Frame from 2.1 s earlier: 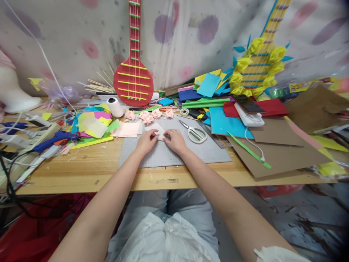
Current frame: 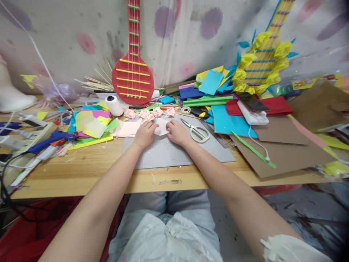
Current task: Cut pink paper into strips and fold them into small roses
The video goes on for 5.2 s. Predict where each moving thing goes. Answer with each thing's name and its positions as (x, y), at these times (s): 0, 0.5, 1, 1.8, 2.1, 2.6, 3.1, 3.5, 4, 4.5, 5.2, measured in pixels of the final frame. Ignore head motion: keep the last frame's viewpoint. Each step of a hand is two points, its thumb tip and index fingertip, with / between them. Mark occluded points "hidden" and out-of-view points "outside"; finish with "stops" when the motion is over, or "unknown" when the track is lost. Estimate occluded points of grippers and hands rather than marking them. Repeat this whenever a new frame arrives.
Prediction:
left hand: (152, 132)/(160, 129) (156, 139)/(158, 135) (154, 140)/(159, 137) (154, 142)/(159, 139) (153, 142)/(158, 137) (154, 143)/(160, 138) (154, 144)/(162, 137) (154, 144)/(163, 138) (152, 141)/(159, 139) (151, 136)/(153, 135) (151, 139)/(157, 137)
right hand: (169, 133)/(166, 130) (165, 136)/(163, 134) (164, 136)/(162, 136) (159, 133)/(162, 133) (160, 133)/(162, 133) (160, 133)/(162, 132) (161, 131)/(162, 130) (164, 132)/(162, 131) (161, 134)/(163, 130) (159, 135)/(163, 130) (163, 134)/(160, 132)

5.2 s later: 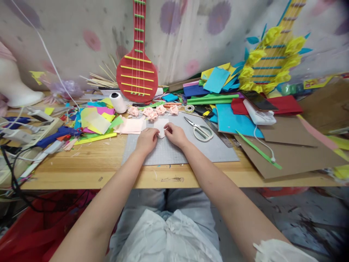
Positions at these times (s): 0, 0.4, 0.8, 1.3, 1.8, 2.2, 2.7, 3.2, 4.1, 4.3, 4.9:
left hand: (154, 136)/(159, 134) (157, 136)/(161, 132) (158, 135)/(162, 129) (155, 136)/(157, 127) (157, 134)/(157, 127) (159, 135)/(158, 126) (159, 135)/(158, 131) (159, 135)/(159, 135) (152, 134)/(158, 134) (152, 134)/(158, 134) (155, 137)/(160, 132)
right hand: (166, 132)/(164, 129) (166, 131)/(164, 129) (164, 135)/(163, 132) (164, 136)/(163, 135) (164, 135)/(163, 135) (162, 137)/(162, 135) (163, 137)/(163, 136) (160, 136)/(163, 136) (162, 136)/(161, 133) (160, 136)/(161, 133) (159, 139)/(161, 132)

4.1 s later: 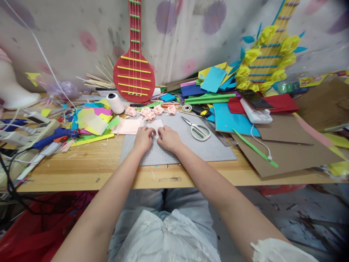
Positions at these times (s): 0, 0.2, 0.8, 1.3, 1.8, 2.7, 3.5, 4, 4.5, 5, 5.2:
pale pink paper square: (155, 126) (155, 126) (156, 128) (156, 127) (156, 128) (155, 132) (158, 138) (158, 138) (159, 139) (159, 132) (158, 126)
left hand: (149, 134)/(156, 134) (150, 134)/(156, 134) (153, 137)/(158, 132) (153, 136)/(157, 130) (156, 139)/(158, 129) (147, 134)/(150, 123) (150, 139)/(156, 133) (155, 137)/(156, 132) (157, 136)/(159, 125) (151, 130)/(152, 129) (150, 125)/(149, 124)
right hand: (160, 136)/(159, 133) (157, 136)/(159, 133) (156, 139)/(158, 132) (163, 136)/(159, 134) (162, 135)/(159, 134) (160, 137)/(157, 130) (166, 130)/(163, 125) (167, 130)/(163, 125) (168, 130)/(164, 125) (170, 128)/(166, 124) (171, 127)/(166, 123)

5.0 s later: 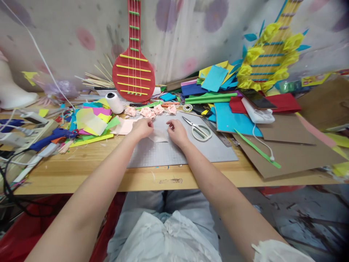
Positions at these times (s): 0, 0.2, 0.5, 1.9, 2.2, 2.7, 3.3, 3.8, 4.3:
left hand: (151, 130)/(152, 129) (150, 126)/(149, 124) (151, 128)/(148, 125) (156, 141)/(161, 128) (154, 139)/(158, 129) (153, 138)/(157, 129) (156, 140)/(160, 135) stops
right hand: (170, 128)/(166, 124) (171, 128)/(167, 123) (172, 130)/(165, 122) (169, 135)/(167, 135) (163, 135)/(161, 130) (162, 133)/(163, 125) (163, 132)/(162, 131) (160, 131)/(162, 130) (168, 131)/(165, 129)

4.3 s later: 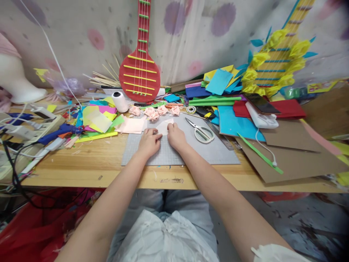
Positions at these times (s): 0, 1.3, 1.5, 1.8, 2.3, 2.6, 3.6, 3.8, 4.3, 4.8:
left hand: (157, 140)/(162, 135) (160, 140)/(164, 127) (159, 141)/(163, 128) (157, 141)/(162, 127) (154, 141)/(160, 124) (159, 135)/(165, 124) (163, 131)/(164, 127) (162, 131)/(163, 130) stops
right hand: (171, 132)/(168, 129) (175, 130)/(170, 126) (174, 130)/(169, 125) (168, 136)/(165, 133) (163, 136)/(162, 132) (168, 133)/(165, 129) stops

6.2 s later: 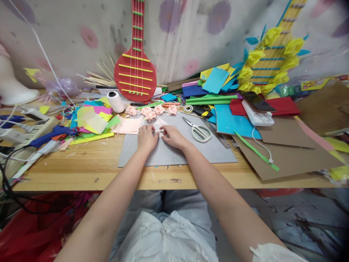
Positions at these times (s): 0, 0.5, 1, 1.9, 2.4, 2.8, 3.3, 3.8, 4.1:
left hand: (158, 133)/(155, 130) (152, 132)/(158, 122) (156, 132)/(158, 120) (154, 136)/(158, 125) (153, 135)/(154, 126) (152, 132)/(149, 124) (153, 132)/(150, 124) (153, 132)/(153, 132) (153, 132)/(153, 132)

